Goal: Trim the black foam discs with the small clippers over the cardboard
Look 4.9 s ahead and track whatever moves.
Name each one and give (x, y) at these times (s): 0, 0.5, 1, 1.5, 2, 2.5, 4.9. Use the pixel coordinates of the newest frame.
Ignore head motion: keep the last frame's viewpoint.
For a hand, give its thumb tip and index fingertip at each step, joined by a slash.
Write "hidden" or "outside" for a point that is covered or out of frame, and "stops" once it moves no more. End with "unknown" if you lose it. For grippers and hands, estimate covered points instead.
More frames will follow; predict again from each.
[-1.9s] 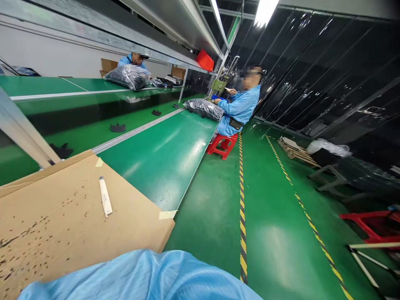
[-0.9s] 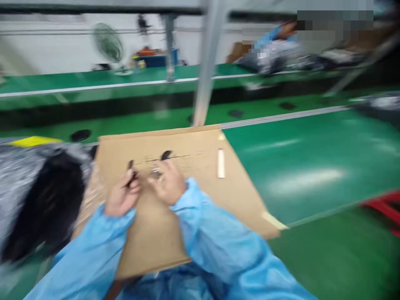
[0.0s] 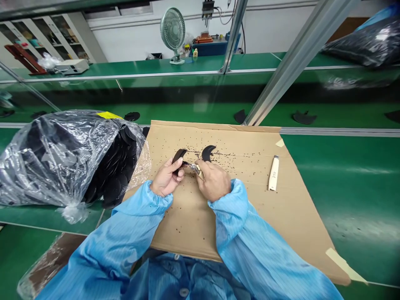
small metal clippers: (196, 169) (200, 167) (191, 172) (188, 175) (187, 175) (189, 176) (188, 128)
left hand: (184, 159)/(181, 160) (182, 159)/(176, 152) (179, 159)/(180, 153) (181, 159)/(183, 154) (184, 159)/(184, 156) (180, 156)/(181, 153) (176, 155)/(176, 156)
right hand: (199, 173)/(195, 164) (197, 170)/(198, 156) (189, 176)/(188, 162) (188, 178)/(185, 164) (190, 180)/(186, 168) (189, 177)/(185, 168) (184, 134)/(184, 131)

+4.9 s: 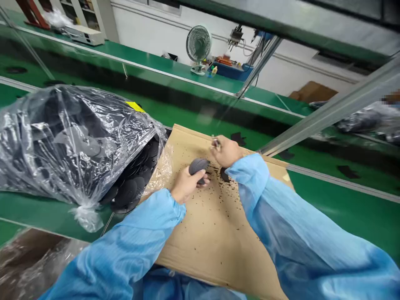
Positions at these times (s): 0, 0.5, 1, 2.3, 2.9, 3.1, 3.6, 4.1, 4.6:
stack of black foam discs: (199, 169) hidden hidden (205, 177) (209, 183) (208, 177) (209, 181) (210, 180) (194, 138)
small metal clippers: (216, 143) hidden hidden (226, 183) (228, 185) (226, 185) (225, 194) (223, 192) (234, 186)
clear plastic bag of black discs: (78, 150) (68, 150) (58, 156) (94, 154) stops
right hand: (210, 149)/(210, 145) (148, 139)/(150, 135) (158, 137)/(158, 137) (217, 181)/(215, 180) (215, 184)/(215, 183) (217, 183)/(213, 178) (220, 189)/(213, 183) (222, 186)/(214, 185) (231, 177)/(227, 176)

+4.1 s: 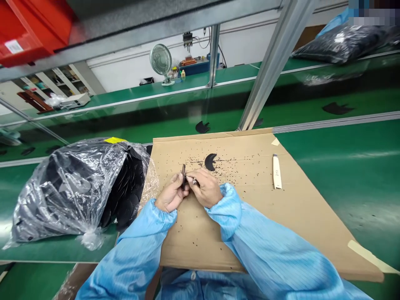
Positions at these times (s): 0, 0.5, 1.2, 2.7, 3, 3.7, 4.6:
stack of black foam discs: (184, 176) (166, 145) hidden (172, 168) (177, 169) (179, 171) (182, 171)
small metal clippers: (195, 182) (209, 173) (215, 169) hidden hidden (197, 175) (200, 177)
left hand: (184, 174)/(186, 176) (167, 145)/(162, 140) (206, 131)/(195, 123) (178, 168)/(178, 162) (180, 168)/(182, 167) (182, 168)/(182, 170) (181, 166)/(180, 163)
right hand: (191, 177)/(186, 179) (200, 166)/(202, 166) (209, 163)/(208, 165) unknown

